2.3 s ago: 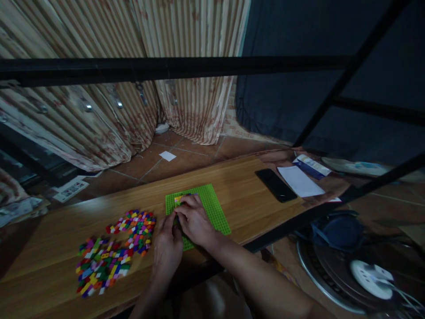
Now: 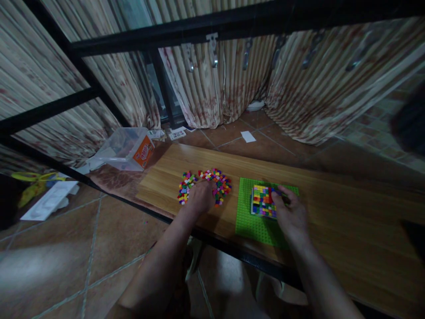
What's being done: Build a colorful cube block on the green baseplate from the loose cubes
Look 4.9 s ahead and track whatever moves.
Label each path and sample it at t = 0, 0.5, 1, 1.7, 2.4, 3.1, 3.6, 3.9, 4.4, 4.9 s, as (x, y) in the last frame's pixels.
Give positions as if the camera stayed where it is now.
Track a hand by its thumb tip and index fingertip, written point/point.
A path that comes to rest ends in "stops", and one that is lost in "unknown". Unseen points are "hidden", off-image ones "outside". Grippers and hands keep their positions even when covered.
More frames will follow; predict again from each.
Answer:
left hand: (211, 195)/(215, 192) (213, 192)/(216, 192) (247, 195)/(246, 196) (254, 199)/(253, 199) (255, 201)/(255, 202) (264, 218)/(258, 191) (262, 213)/(256, 190) (249, 211)/(256, 193) (202, 180)/(209, 173) (162, 170)/(165, 162)
right hand: (275, 193)/(277, 187) (273, 194)/(274, 188) (263, 200)/(260, 189) (282, 194)/(278, 184) (273, 195)/(269, 186) (276, 186)/(271, 188) (277, 188)/(270, 188) (279, 190)/(273, 190) (284, 189)/(282, 187) (204, 215)/(199, 207)

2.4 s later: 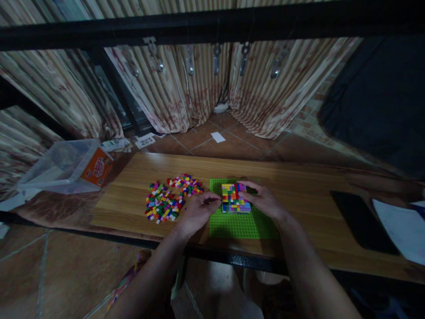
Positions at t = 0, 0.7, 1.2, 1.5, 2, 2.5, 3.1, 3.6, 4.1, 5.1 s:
pile of loose colorful cubes: (171, 198) (171, 198) (171, 198) (171, 198) (171, 198) (171, 198) (181, 193) (182, 189) (178, 194) (180, 193)
left hand: (222, 202)/(223, 203) (233, 216)/(225, 191) (231, 212)/(224, 190) (220, 212)/(224, 194) (170, 191)/(177, 182) (119, 187)/(123, 178) (149, 188)/(156, 179) (164, 184)/(169, 177) (134, 183)/(139, 179) (164, 185)/(167, 185)
right hand: (239, 192)/(236, 184) (241, 184)/(237, 185) (241, 185)/(237, 186) (243, 186)/(240, 187) (247, 185)/(246, 183) (174, 228)/(167, 221) (159, 216)/(157, 215) (180, 202)/(179, 199) (172, 193)/(172, 190) (172, 184)/(174, 186)

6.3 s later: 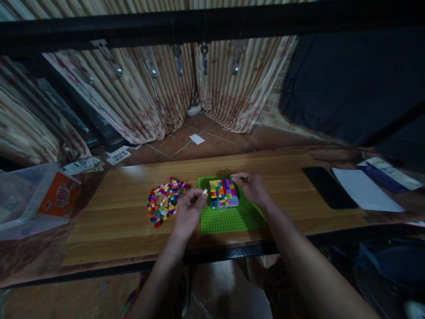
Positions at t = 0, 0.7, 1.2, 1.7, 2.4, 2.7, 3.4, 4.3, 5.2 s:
small white cube: (205, 191) (207, 191) (208, 191) (210, 193) (215, 193) (207, 190) (207, 191) (207, 189) (214, 191)
left hand: (208, 196)/(206, 196) (211, 196)/(209, 197) (211, 196)/(210, 196) (213, 196)/(212, 194) (217, 196)/(216, 196) (211, 193)/(209, 193) (211, 193)/(209, 194) (210, 193)/(209, 191) (218, 194)/(215, 192)
right hand: (232, 178)/(230, 178) (230, 181)/(226, 182) (231, 178)/(228, 176) (213, 191)/(210, 191) (221, 185)/(219, 186) (237, 174)/(235, 175) (231, 180)/(229, 182) (230, 179)/(228, 178) (216, 193)/(215, 197)

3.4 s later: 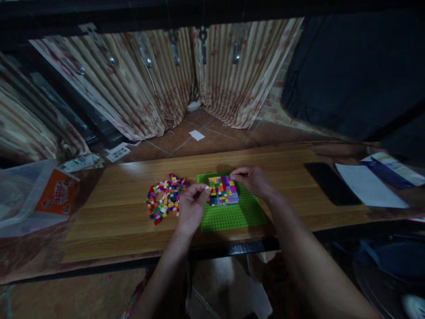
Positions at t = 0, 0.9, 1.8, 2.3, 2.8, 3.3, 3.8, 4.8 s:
right hand: (231, 177)/(229, 178) (231, 175)/(229, 174) (216, 189)/(215, 194) (233, 181)/(232, 180) (228, 179)/(228, 180) (228, 179)/(229, 180) (229, 179)/(230, 178) (227, 176)/(231, 172)

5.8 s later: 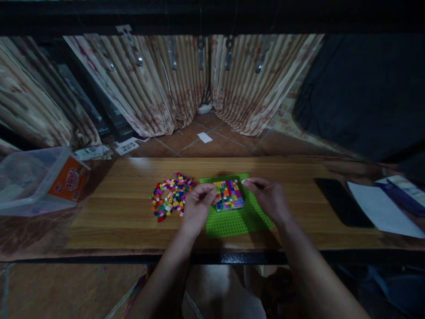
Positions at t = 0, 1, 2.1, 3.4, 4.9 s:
left hand: (219, 191)/(217, 190) (216, 197)/(217, 188) (214, 191)/(213, 184) (213, 189)/(213, 184) (166, 184)/(166, 179)
right hand: (242, 183)/(240, 184) (239, 182)/(235, 183) (242, 175)/(239, 179) (242, 187)/(240, 187) (225, 194)/(225, 194)

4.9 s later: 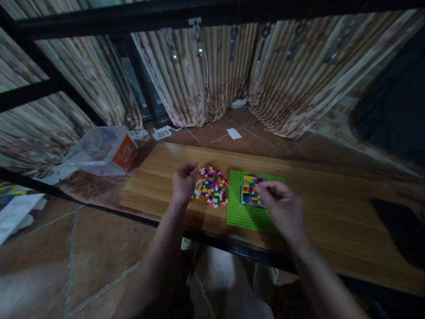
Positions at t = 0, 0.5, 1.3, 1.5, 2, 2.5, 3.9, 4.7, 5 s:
pile of loose colorful cubes: (211, 184) (211, 184) (211, 184) (211, 184) (204, 178) stops
left hand: (200, 169)/(199, 165) (188, 203)/(185, 189) (194, 198)/(193, 189) (194, 192)/(194, 187) (193, 191)/(198, 190) (192, 191)/(198, 189) (214, 182)/(217, 178) stops
right hand: (258, 188)/(257, 190) (216, 207)/(222, 188) (211, 200)/(214, 188) (211, 197)/(212, 187) (202, 189)/(198, 186) (203, 189)/(198, 187) (266, 185)/(261, 189) (264, 186)/(267, 177) (262, 183)/(263, 177)

